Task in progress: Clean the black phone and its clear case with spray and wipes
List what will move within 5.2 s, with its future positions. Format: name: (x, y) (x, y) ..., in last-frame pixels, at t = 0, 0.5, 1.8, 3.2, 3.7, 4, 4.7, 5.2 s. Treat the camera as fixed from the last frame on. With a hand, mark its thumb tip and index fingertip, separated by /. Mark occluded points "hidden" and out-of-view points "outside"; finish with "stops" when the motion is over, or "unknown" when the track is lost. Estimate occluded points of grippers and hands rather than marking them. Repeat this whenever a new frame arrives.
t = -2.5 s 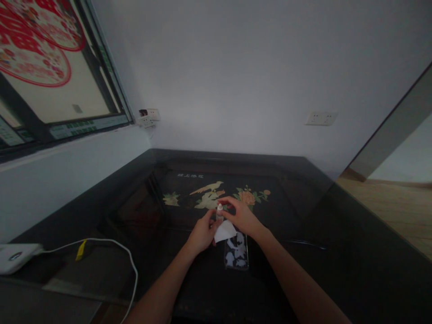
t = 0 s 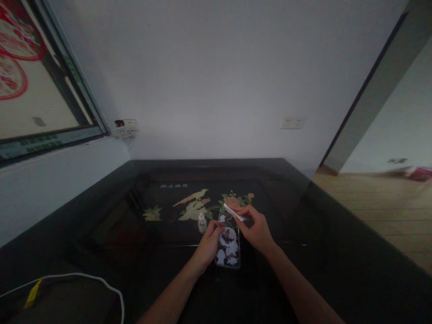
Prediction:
white folded wipe: (234, 213) (228, 247) (239, 228) (222, 285) (238, 205) (226, 214) (228, 268) (254, 204)
clear patterned phone case: (228, 241) (227, 237) (222, 245) (219, 238) (219, 241) (218, 242) (218, 239) (220, 247)
left hand: (225, 226)/(222, 228) (219, 221)/(223, 225) (226, 225)/(222, 231) (214, 213)/(234, 225) (214, 214)/(233, 223) (215, 215)/(230, 222) (215, 215)/(232, 224) (225, 224)/(229, 221)
right hand: (236, 219)/(238, 218) (225, 242)/(225, 240) (238, 218)/(236, 218) (222, 271)/(220, 265) (242, 209)/(242, 204) (230, 224)/(228, 221) (228, 253)/(228, 249) (256, 199)/(256, 200)

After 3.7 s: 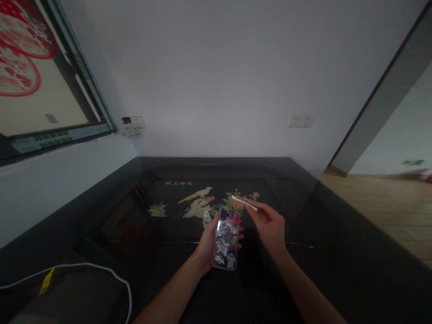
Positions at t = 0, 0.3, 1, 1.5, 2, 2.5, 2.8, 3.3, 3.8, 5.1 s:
white folded wipe: (244, 203) (232, 213) (233, 266) (260, 203) (257, 205) (254, 208) (253, 209) (253, 207) (257, 205) (261, 203)
clear patterned phone case: (226, 239) (227, 240) (227, 238) (230, 247) (229, 255) (226, 252) (234, 252) stops
black phone: (251, 257) (251, 257) (251, 257) (251, 257) (251, 257) (251, 257) (251, 257) (251, 257) (251, 257) (252, 246)
left hand: (219, 212)/(238, 222) (220, 212)/(235, 220) (220, 213)/(238, 222) (231, 223)/(234, 219) (235, 237)/(221, 228) (233, 236)/(219, 227) (233, 236)/(219, 227) (235, 236)/(219, 227) (250, 248)/(236, 235) (263, 250)/(244, 238)
right hand: (249, 208)/(248, 203) (236, 222)/(234, 220) (234, 252)/(234, 248) (263, 199)/(263, 199) (260, 200)/(260, 201) (257, 202)/(257, 203) (257, 203)/(257, 204) (257, 202)/(257, 203) (262, 199)/(263, 202) (265, 198)/(265, 201)

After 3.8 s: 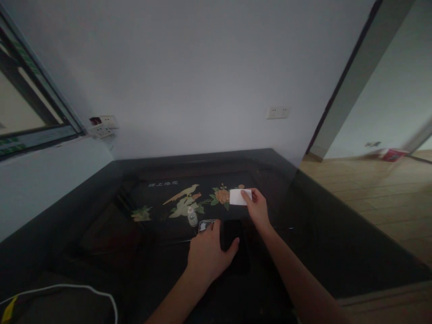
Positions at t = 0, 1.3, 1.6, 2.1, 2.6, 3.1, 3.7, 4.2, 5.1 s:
white folded wipe: (240, 197) (243, 194) (242, 194) (239, 197) (236, 198) (217, 205) (226, 246) (222, 205) (237, 192)
black phone: (236, 245) (237, 237) (235, 233) (220, 230) (225, 231) (222, 229) (218, 227) (223, 231) (221, 228)
left hand: (234, 238)/(221, 228) (247, 238)/(229, 230) (246, 233)/(228, 226) (233, 220)/(228, 219) (220, 213)/(231, 216) (213, 209)/(223, 209) (209, 207)/(223, 212) (213, 209)/(229, 214) (209, 207)/(227, 214)
right hand: (243, 190)/(245, 194) (246, 189)/(247, 192) (245, 189)/(247, 193) (243, 191)/(244, 194) (239, 193)/(241, 194) (223, 210)/(221, 209) (219, 238)/(222, 239) (226, 205)/(224, 201) (239, 192)/(240, 190)

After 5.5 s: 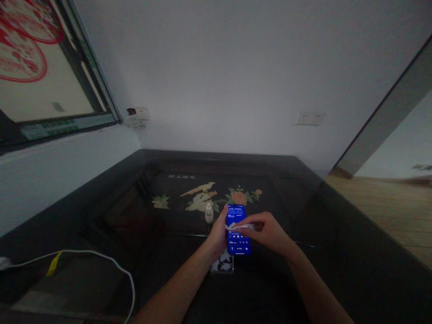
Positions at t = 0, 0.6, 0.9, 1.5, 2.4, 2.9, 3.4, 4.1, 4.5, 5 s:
white folded wipe: (239, 227) (260, 208) (259, 202) (259, 196) (243, 256) (249, 203) (236, 232) (264, 223) (254, 252) (264, 267)
black phone: (238, 230) (229, 228) (230, 230) (234, 230) (232, 229) (234, 230) (231, 227) (240, 233) stops
left hand: (227, 206)/(242, 216) (242, 217)/(236, 213) (234, 209)/(241, 219) (227, 207)/(249, 217) (226, 204)/(244, 214) (226, 205)/(246, 215) (222, 203)/(240, 209) (230, 208)/(240, 222) (231, 208)/(239, 219) (227, 207)/(239, 218)
right hand: (238, 233)/(235, 228) (262, 201)/(260, 201) (262, 197)/(261, 194) (262, 197)/(262, 196) (238, 241)/(239, 243) (250, 205)/(250, 207) (235, 235)/(233, 234) (266, 215)/(267, 220) (258, 263)/(245, 250) (277, 282)/(252, 265)

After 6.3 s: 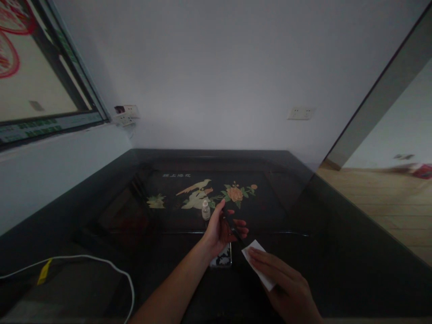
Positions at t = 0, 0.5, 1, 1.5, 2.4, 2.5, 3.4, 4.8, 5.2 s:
white folded wipe: (259, 264) (259, 235) (258, 224) (266, 240) (270, 247) stops
clear patterned phone case: (221, 255) (221, 255) (221, 255) (221, 255) (221, 255) (221, 255) (221, 241) (248, 237) (248, 241)
black phone: (235, 230) (234, 231) (234, 234) (237, 237) (240, 239) (240, 239) (248, 235) (247, 234) (246, 239)
left hand: (223, 202)/(235, 212) (224, 202)/(234, 211) (229, 203)/(236, 212) (232, 206)/(237, 215) (242, 218)/(234, 218) (241, 217)/(235, 218) (217, 231)/(209, 240) (235, 212)/(236, 219) (234, 209)/(236, 220)
right hand: (270, 273)/(251, 261) (263, 237)/(256, 230) (254, 218)/(256, 220) (259, 230)/(261, 223) (239, 237)/(236, 238) (240, 237)/(238, 238) (251, 229)/(252, 233) (250, 230)/(248, 235) (249, 237)/(253, 243)

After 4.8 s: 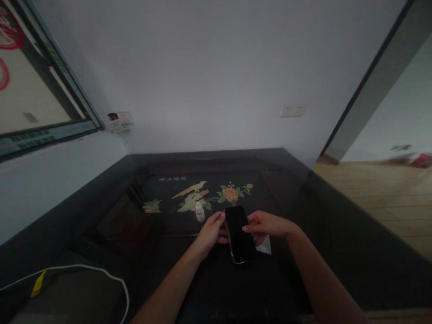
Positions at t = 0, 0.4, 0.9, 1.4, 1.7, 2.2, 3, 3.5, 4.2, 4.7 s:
clear patterned phone case: (238, 238) (238, 241) (236, 239) (233, 231) (236, 231) (233, 235) (233, 237) (233, 238) (230, 233) (227, 236)
black phone: (240, 234) (239, 239) (238, 237) (234, 229) (237, 230) (234, 235) (234, 236) (234, 237) (232, 232) (229, 234)
left hand: (228, 213)/(230, 219) (226, 210)/(230, 220) (227, 210)/(227, 219) (220, 206)/(220, 215) (222, 208)/(222, 215) (226, 208)/(228, 214) (226, 209)/(227, 212) (226, 208)/(227, 211) (216, 208)/(218, 211) (218, 207)/(221, 210)
right hand: (242, 230)/(242, 234) (241, 237)/(246, 243) (240, 236)/(247, 241) (237, 213)/(244, 220) (236, 208)/(232, 216) (231, 217)/(228, 222) (232, 228)/(229, 236) (232, 228)/(232, 238) (236, 230)/(230, 233) (238, 248)/(235, 245)

